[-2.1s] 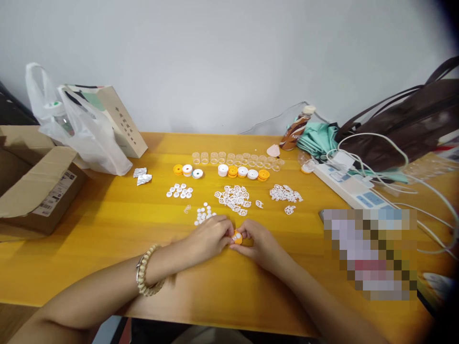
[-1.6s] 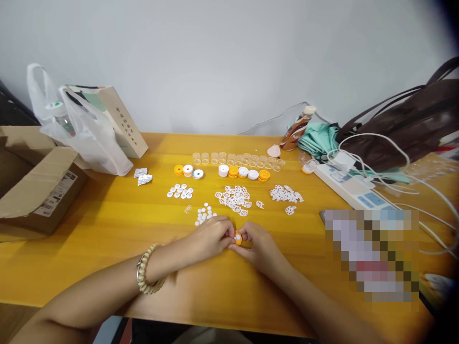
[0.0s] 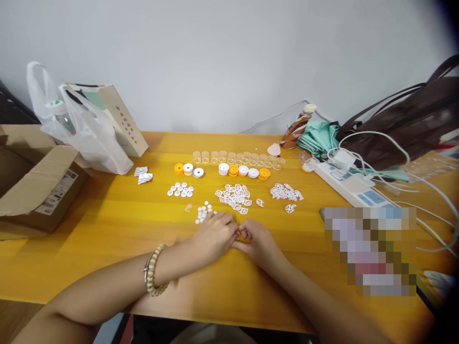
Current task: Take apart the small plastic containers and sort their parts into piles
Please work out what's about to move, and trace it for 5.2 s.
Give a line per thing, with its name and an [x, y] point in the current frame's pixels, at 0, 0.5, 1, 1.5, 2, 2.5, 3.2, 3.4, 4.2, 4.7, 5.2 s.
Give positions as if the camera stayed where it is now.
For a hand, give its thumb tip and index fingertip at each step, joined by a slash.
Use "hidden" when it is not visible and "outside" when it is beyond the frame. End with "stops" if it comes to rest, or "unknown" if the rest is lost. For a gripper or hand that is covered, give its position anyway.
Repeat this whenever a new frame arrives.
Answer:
left hand: [237, 232]/[233, 233] [240, 232]/[232, 235] [236, 230]/[230, 234] [234, 231]/[229, 234] [235, 226]/[227, 229] [206, 209]/[205, 209] [230, 230]/[228, 231] [228, 232]/[227, 233] [211, 221]/[214, 222] [186, 210]/[190, 209] [212, 232]/[220, 229]
right hand: [232, 240]/[244, 239] [234, 238]/[245, 239] [234, 237]/[244, 239] [235, 238]/[242, 239] [232, 238]/[242, 239] [231, 240]/[238, 235] [233, 239]/[237, 235] [234, 238]/[238, 235] [233, 239]/[236, 234] [234, 240]/[236, 233] [239, 239]/[239, 228]

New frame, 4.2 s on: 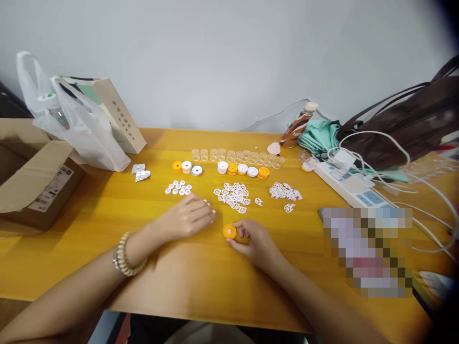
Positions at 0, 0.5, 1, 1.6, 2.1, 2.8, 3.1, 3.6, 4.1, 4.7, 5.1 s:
orange round plastic cap: [229, 231] [230, 232] [235, 232] [189, 180] [177, 164] stops
small white plastic disc: hidden hidden [230, 232] [230, 232] [230, 232] [191, 200] [176, 188] [188, 181] hidden hidden hidden
clear plastic container cover: [311, 163] [311, 163] [311, 163] [311, 163] [311, 163] [311, 163] [311, 163] [311, 163] [316, 163] [306, 173] [235, 231]
white and orange container base: [306, 166] [306, 166] [306, 166] [306, 166] [306, 166] [306, 166] [306, 166] [306, 166] [309, 165] [297, 176] [226, 236]
left hand: [209, 220]/[212, 221] [184, 208]/[188, 207] [210, 230]/[218, 228] [183, 191]/[189, 191] [171, 167]/[175, 170] [229, 238]/[233, 238] [189, 190]/[193, 189] [188, 181]/[190, 184] [189, 193]/[193, 191] [209, 231]/[218, 216] [239, 246]/[234, 239]
right hand: [231, 238]/[234, 232] [232, 239]/[234, 232] [237, 238]/[238, 227] [239, 233]/[237, 218] [247, 222]/[243, 215] [249, 218]/[246, 218] [250, 218]/[246, 217] [256, 213]/[253, 211] [315, 168]/[314, 158] [295, 174]/[302, 173] [227, 231]/[238, 233]

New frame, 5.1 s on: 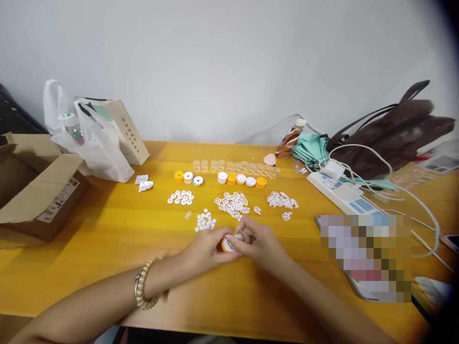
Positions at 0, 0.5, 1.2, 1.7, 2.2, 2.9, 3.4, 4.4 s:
clear plastic container cover: [237, 239] [236, 243] [237, 243] [239, 249] [240, 249] [248, 238] [256, 220] [190, 164]
white and orange container base: [228, 244] [229, 249] [230, 250] [231, 253] [231, 253] [233, 252] [235, 253] [236, 249]
left hand: [240, 254]/[236, 248] [241, 260]/[235, 253] [240, 258]/[236, 253] [241, 263]/[237, 257] [242, 264]/[237, 256] [243, 266]/[241, 254] [245, 268]/[245, 229] [194, 164]/[191, 162]
right hand: [229, 239]/[239, 241] [235, 251]/[238, 224] [235, 248]/[238, 229] [241, 258]/[238, 254] [238, 255]/[238, 246] [250, 243]/[247, 237] [252, 225]/[251, 215] [237, 260]/[238, 248]

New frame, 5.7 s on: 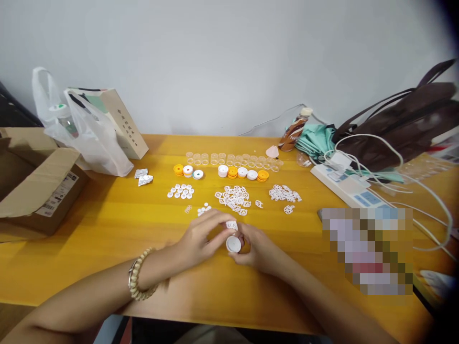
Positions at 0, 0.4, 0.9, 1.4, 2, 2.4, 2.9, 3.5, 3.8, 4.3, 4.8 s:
stack of white plastic inserts: [232, 225] [226, 220] [229, 224] [232, 228] [233, 226] [231, 224] [221, 207] [230, 217] [232, 221] [231, 220] [228, 215]
flat white perforated insert: hidden hidden hidden hidden hidden [236, 221] [244, 199] hidden hidden hidden hidden
left hand: [230, 232]/[235, 223] [231, 229]/[224, 219] [232, 232]/[230, 223] [227, 229]/[231, 228] [226, 229]/[230, 229] [227, 227]/[233, 224] [221, 211]/[229, 198] [228, 219]/[231, 213] [227, 217]/[231, 223] [231, 215]/[232, 224] [227, 212]/[228, 218]
right hand: [234, 250]/[236, 242] [231, 256]/[235, 234] [233, 231]/[226, 226] [235, 230]/[226, 228] [235, 227]/[225, 228] [233, 222]/[234, 222] [248, 200]/[244, 200] [235, 220]/[230, 219] [237, 222]/[231, 225] [236, 214]/[234, 219] [247, 203]/[246, 205]

